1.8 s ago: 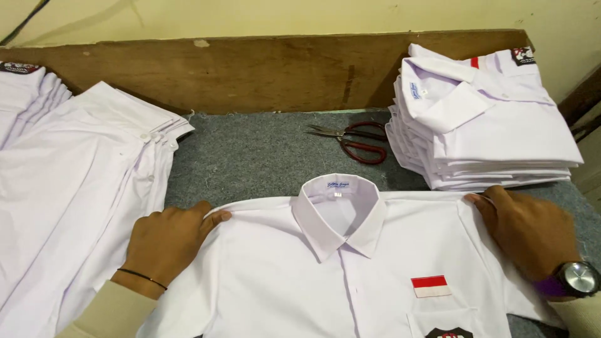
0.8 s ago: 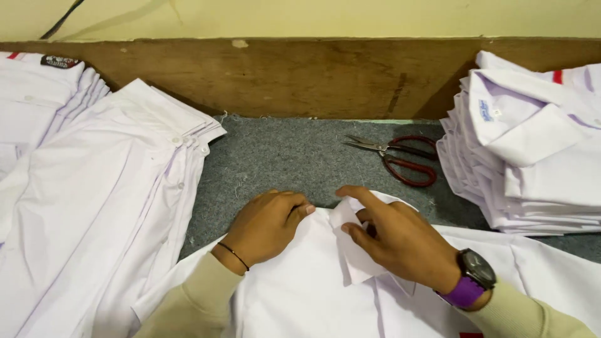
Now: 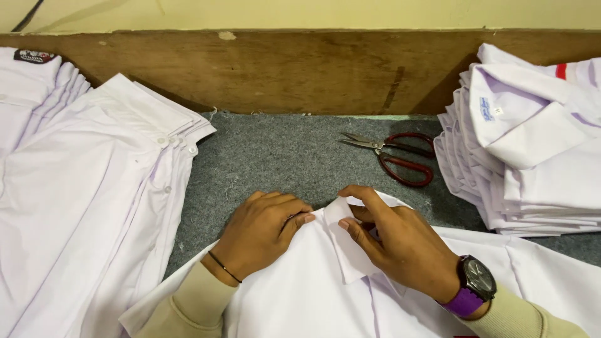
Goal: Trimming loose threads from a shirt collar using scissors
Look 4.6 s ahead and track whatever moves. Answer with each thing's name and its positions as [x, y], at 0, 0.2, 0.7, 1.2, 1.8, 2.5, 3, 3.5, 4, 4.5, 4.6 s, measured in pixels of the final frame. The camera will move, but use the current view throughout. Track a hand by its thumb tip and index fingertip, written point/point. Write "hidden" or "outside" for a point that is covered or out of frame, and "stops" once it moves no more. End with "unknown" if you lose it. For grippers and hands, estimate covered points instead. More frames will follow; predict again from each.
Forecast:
white collared shirt with flag patch: [368, 293] [370, 293] [374, 293] [374, 299] [376, 313] [382, 294] [377, 299] stops
red-handled scissors: [392, 154] [392, 154] [390, 152] [388, 149] [410, 170] [455, 259] [451, 239] [456, 275] [437, 277] [434, 272] [433, 272]
left hand: [311, 218]/[310, 218] [301, 210]/[308, 207] [343, 259]/[373, 232] [365, 281]/[365, 262] [381, 286]/[393, 267] [379, 270]/[388, 246] [363, 272]/[372, 247] [387, 280]/[376, 266] [374, 282]/[374, 264] [368, 282]/[374, 267] [369, 283]/[375, 267]
right hand: [346, 225]/[343, 196] [383, 188]/[379, 163] [407, 167]/[394, 151] [389, 166]/[392, 141] [401, 196]/[430, 150] [454, 278]/[465, 237] [442, 260]/[459, 222] [463, 296]/[454, 252] [444, 293]/[429, 256] [438, 282]/[429, 252] [437, 280]/[429, 252]

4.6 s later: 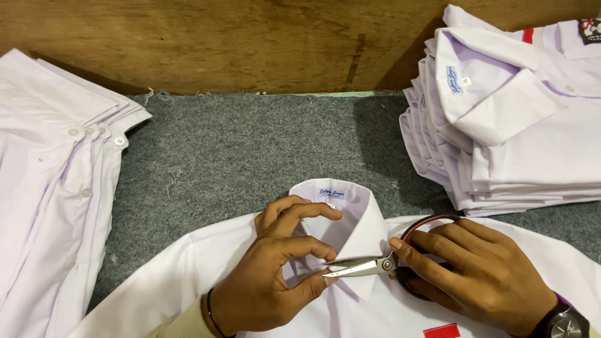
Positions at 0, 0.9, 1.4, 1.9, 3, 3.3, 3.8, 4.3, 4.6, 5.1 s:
white collared shirt with flag patch: [338, 297] [329, 297] [329, 297] [322, 297] [329, 298] [330, 302] [336, 302] [341, 301] [342, 299] [338, 306]
red-handled scissors: [399, 263] [415, 223] [336, 130] [336, 137] stops
left hand: [330, 283]/[336, 266] [260, 221]/[261, 187] [229, 244]/[231, 221] [239, 226]/[241, 224] [257, 235]/[261, 198] [283, 250]/[284, 238] [291, 261]/[291, 263] [290, 254]/[285, 265] [300, 264]/[284, 277] [320, 279]/[324, 243]
right hand: [403, 272]/[394, 243] [412, 247]/[420, 202] [344, 158]/[341, 114] [291, 188]/[285, 170] [297, 223]/[279, 190] [295, 215]/[279, 186] [304, 226]/[289, 190] [352, 253]/[320, 226] [350, 246]/[327, 224] [345, 256]/[329, 242]

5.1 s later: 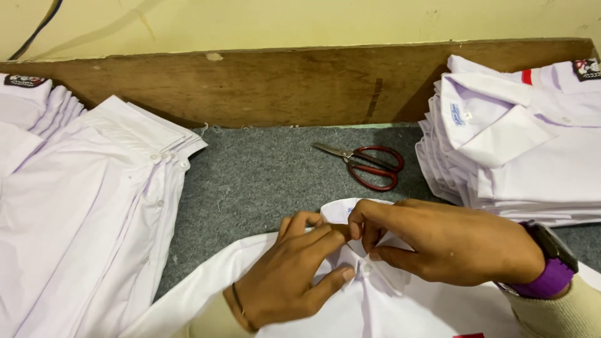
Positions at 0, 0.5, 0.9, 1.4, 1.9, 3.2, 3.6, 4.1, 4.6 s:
white collared shirt with flag patch: [366, 300] [368, 301] [366, 298] [362, 299] [363, 297] [353, 303] [351, 302] [348, 308] [358, 304]
left hand: [352, 271]/[354, 245] [365, 282]/[366, 268] [360, 278]/[366, 269] [356, 283]/[362, 271] [357, 271]/[357, 273] [321, 226]/[330, 227] [343, 222]/[354, 224] [334, 215]/[342, 212] [348, 220]/[352, 224]
right hand: [371, 256]/[358, 244] [377, 268]/[363, 245] [374, 265]/[365, 264] [373, 273]/[361, 271] [369, 278]/[360, 271] [351, 299]/[368, 295] [333, 296]/[348, 297] [336, 308]/[348, 316] [320, 307]/[336, 319]

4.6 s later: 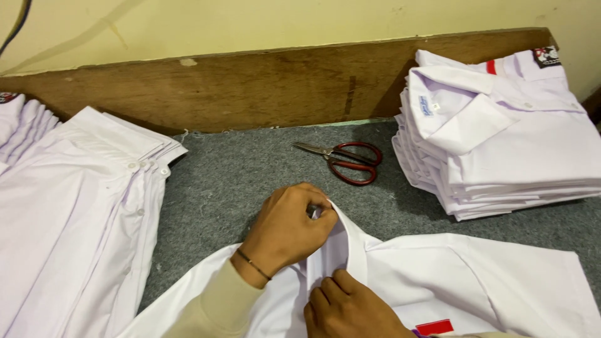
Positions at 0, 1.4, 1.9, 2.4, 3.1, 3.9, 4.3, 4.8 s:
white collared shirt with flag patch: [343, 296] [362, 290] [363, 290] [347, 299] [344, 307] [341, 291] stops
left hand: [328, 213]/[333, 217] [341, 227]/[341, 236] [343, 228]/[341, 236] [287, 229]/[283, 215] [238, 255]/[237, 230] [303, 227]/[315, 216] [293, 239]/[298, 234] [307, 237]/[304, 233]
right hand: [307, 302]/[323, 312] [367, 230]/[367, 237] [367, 228]/[366, 235] [398, 250]/[396, 243] [442, 225]/[434, 204] [319, 208]/[317, 204] [336, 205]/[336, 207] [329, 219]/[327, 227]

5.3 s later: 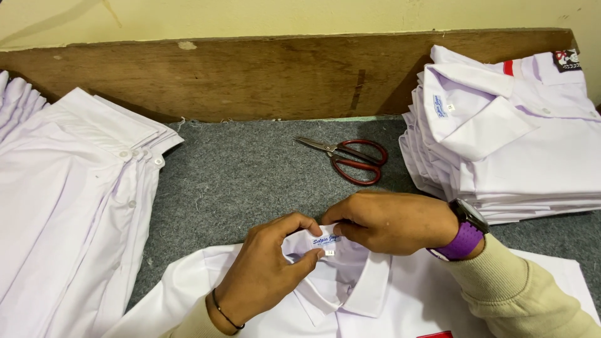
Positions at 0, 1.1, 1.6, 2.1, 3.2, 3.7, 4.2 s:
left hand: [321, 253]/[319, 237] [319, 257]/[323, 240] [316, 251]/[324, 237] [316, 248]/[324, 238] [314, 247]/[312, 231] [311, 245]/[310, 242] [313, 232]/[313, 209]
right hand: [337, 234]/[333, 242] [330, 244]/[338, 249] [332, 255]/[323, 244] [337, 249]/[333, 249] [327, 251]/[319, 238] [326, 238]/[333, 233] [333, 214]/[338, 217]

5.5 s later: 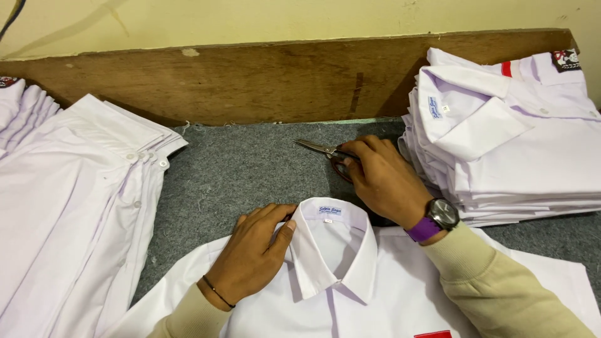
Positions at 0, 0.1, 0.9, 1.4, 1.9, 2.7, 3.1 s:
red-handled scissors: [342, 156] [342, 155] [347, 136] [389, 257] [385, 274] [386, 279] [385, 281]
left hand: [292, 223]/[300, 210] [292, 224]/[299, 211] [305, 231]/[306, 216] [296, 238]/[318, 214] [304, 229]/[313, 218] [313, 247]/[323, 227] [312, 246]/[323, 227]
right hand: [348, 163]/[341, 152] [352, 168]/[346, 145] [347, 156]/[357, 125] [406, 261]/[360, 264] [389, 280]/[366, 288] [387, 282]/[369, 289] [386, 288]/[367, 293]

